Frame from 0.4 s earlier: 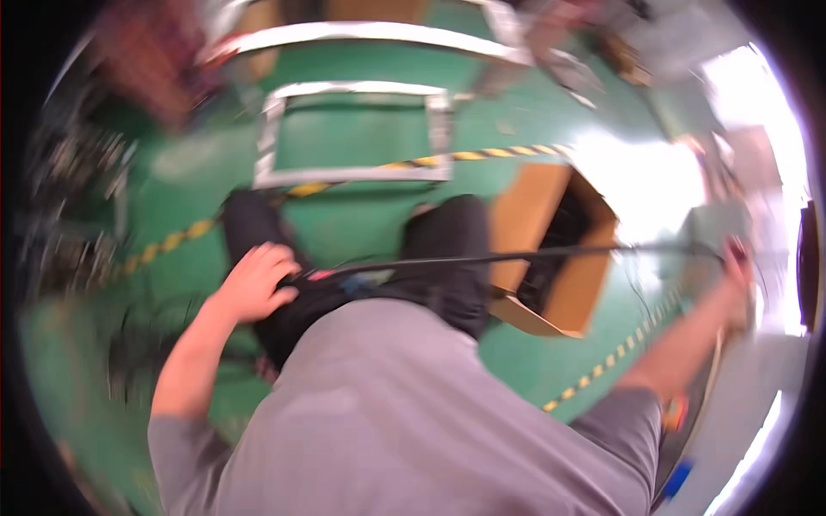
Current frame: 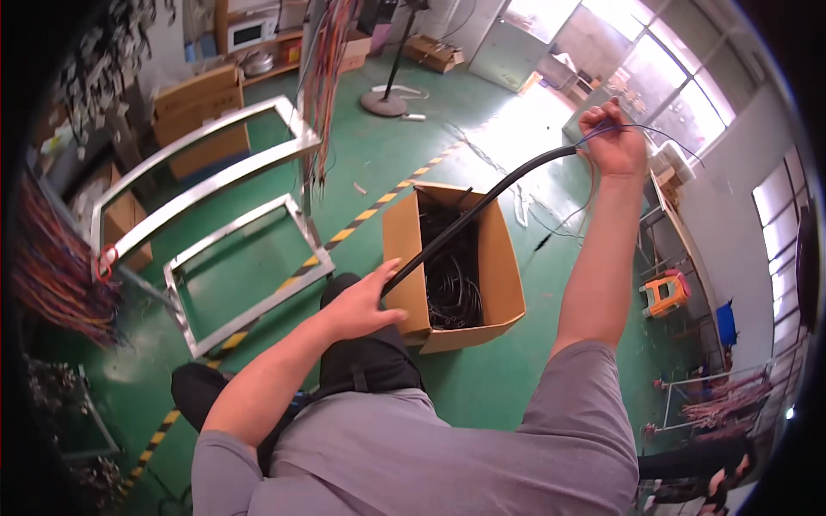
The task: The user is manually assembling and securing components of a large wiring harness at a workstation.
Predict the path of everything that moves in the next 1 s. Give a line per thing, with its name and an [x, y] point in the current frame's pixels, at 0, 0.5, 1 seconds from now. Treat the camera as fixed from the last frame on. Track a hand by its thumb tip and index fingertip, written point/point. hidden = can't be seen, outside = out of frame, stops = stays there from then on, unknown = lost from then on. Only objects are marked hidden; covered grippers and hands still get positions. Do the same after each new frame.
black sleeved wiring harness: [445, 235] [364, 198] [334, 179]
left hand: [399, 316]/[396, 259] [371, 200]/[372, 215] [339, 186]/[342, 203]
right hand: [615, 104]/[611, 98] [503, 245]/[494, 240] [408, 287]/[397, 262]

